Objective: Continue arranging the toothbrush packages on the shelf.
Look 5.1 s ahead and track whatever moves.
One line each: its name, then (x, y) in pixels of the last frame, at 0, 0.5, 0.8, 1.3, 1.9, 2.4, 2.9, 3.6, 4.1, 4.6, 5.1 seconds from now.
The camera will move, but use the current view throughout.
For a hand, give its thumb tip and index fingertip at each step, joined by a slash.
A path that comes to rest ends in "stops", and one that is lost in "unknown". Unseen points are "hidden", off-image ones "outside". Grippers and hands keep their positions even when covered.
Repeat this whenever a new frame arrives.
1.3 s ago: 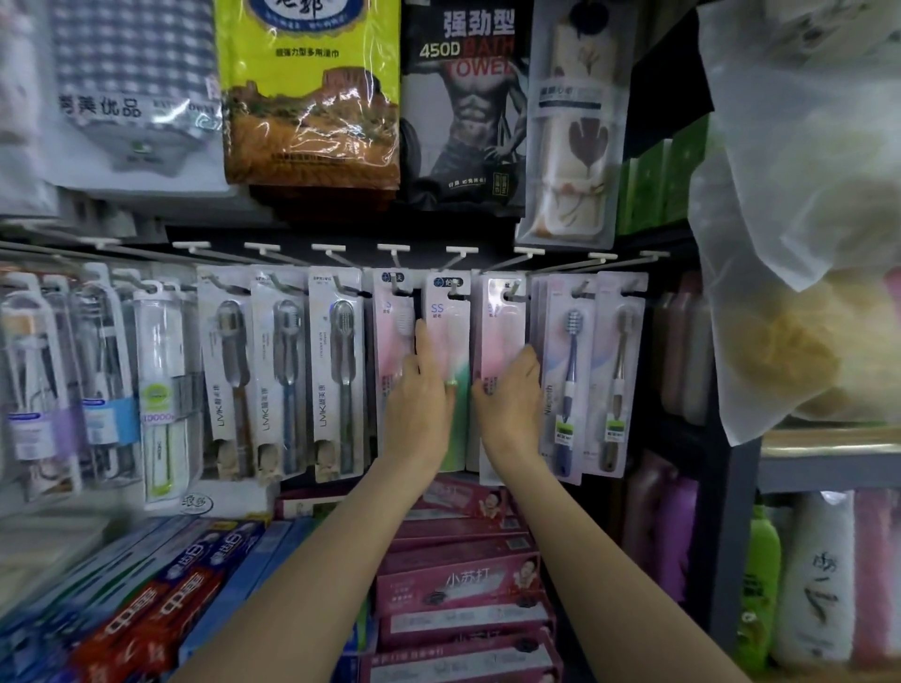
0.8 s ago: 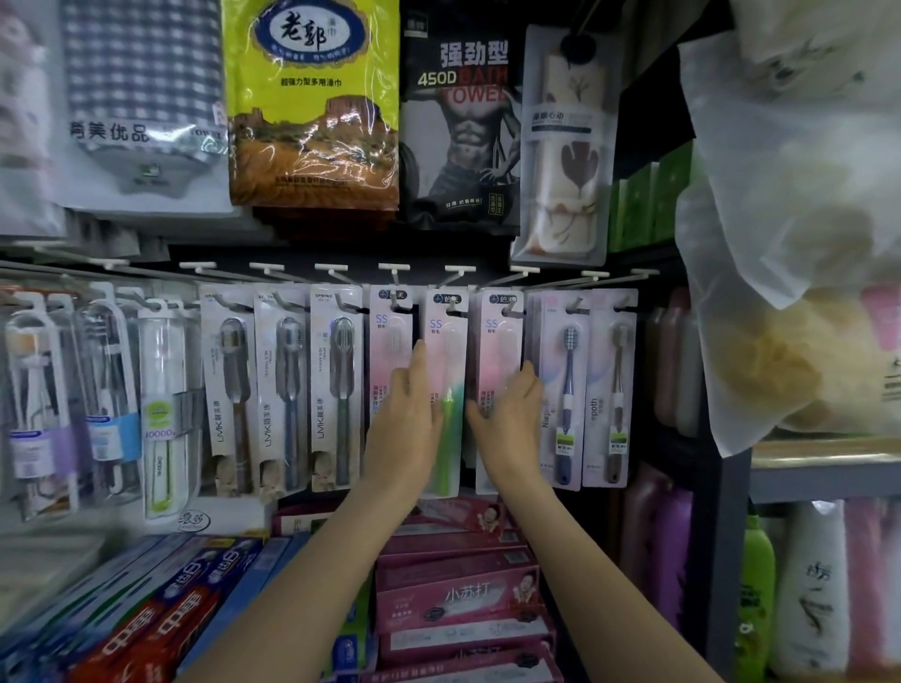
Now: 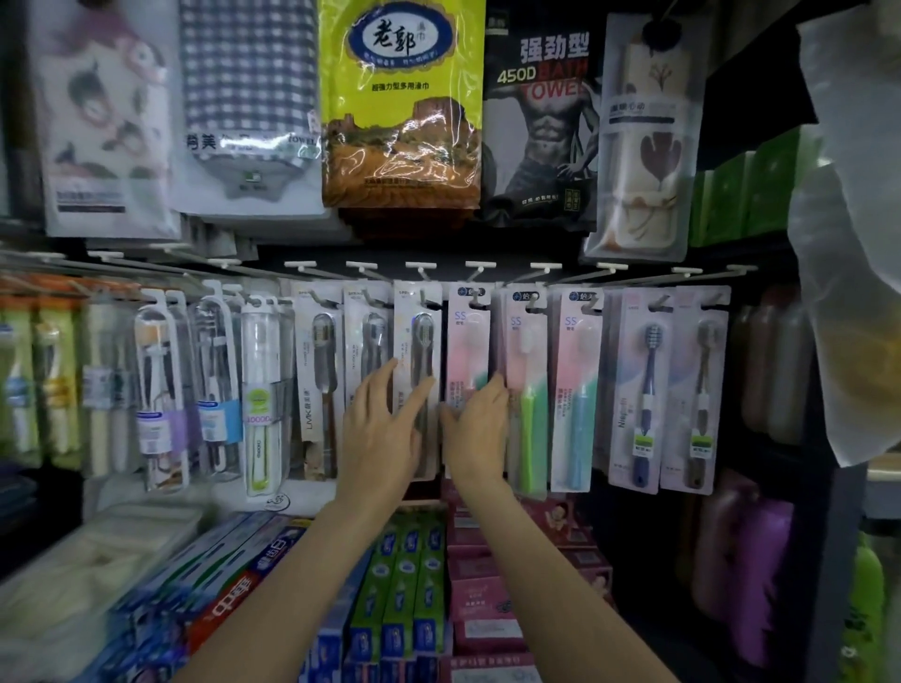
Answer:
pink toothbrush package: (467, 376) (467, 376) (467, 376) (467, 376) (453, 388) (419, 364) (426, 370) (457, 387) (470, 387) stops
left hand: (398, 431)/(422, 381) (405, 414)/(429, 379) (390, 408)/(422, 399) (381, 445)/(407, 428) (439, 415)/(434, 401) (386, 384)/(386, 373) (394, 388)/(394, 380) (438, 417)/(436, 407) (449, 420)/(451, 421) (429, 428)/(434, 432) (537, 364)/(545, 329)
right hand: (444, 400)/(500, 367) (437, 389)/(491, 377) (441, 399)/(491, 381) (447, 431)/(503, 401) (457, 437)/(455, 423) (443, 412)/(485, 392) (443, 418)/(470, 412) (462, 450)/(483, 421) (508, 379)/(552, 344) (575, 374)/(615, 349) (563, 330)/(609, 307)

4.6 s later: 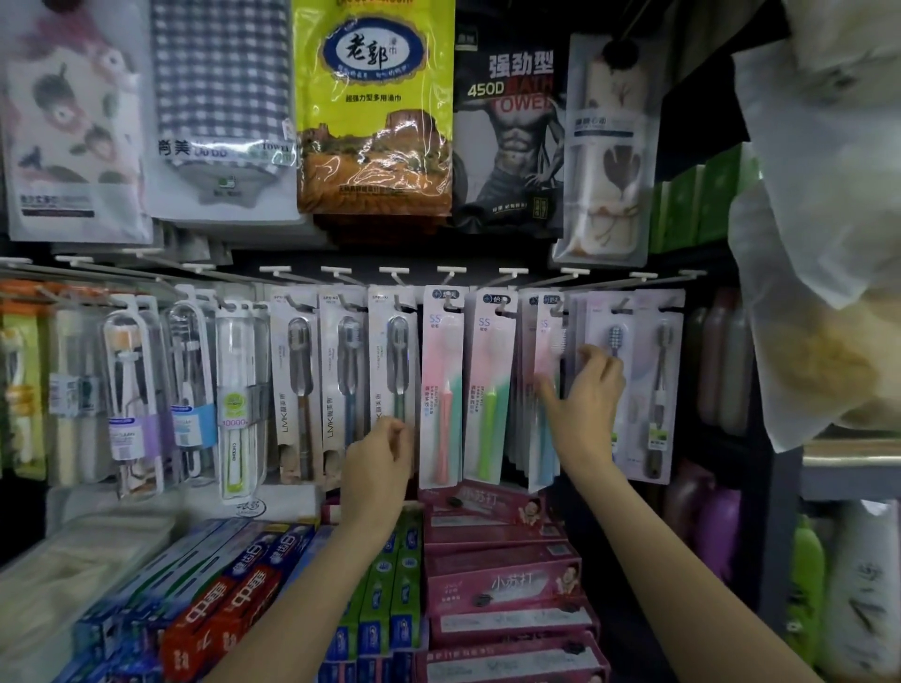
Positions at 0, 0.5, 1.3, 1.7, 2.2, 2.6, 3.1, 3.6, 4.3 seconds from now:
left hand: (404, 428)/(408, 431) (506, 364)/(514, 331) (505, 406)/(521, 370) (529, 424)/(542, 394) (534, 420)/(547, 387) (519, 424)/(543, 387) (342, 440)/(366, 389) (319, 462)/(335, 390) (212, 498)/(231, 427)
right hand: (543, 374)/(579, 349) (531, 331)/(574, 310) (575, 359)/(616, 344) (586, 366)/(634, 337) (622, 359)/(667, 344) (633, 359)/(672, 344) (417, 401)/(426, 364) (379, 351)/(405, 315) (322, 433)/(311, 392)

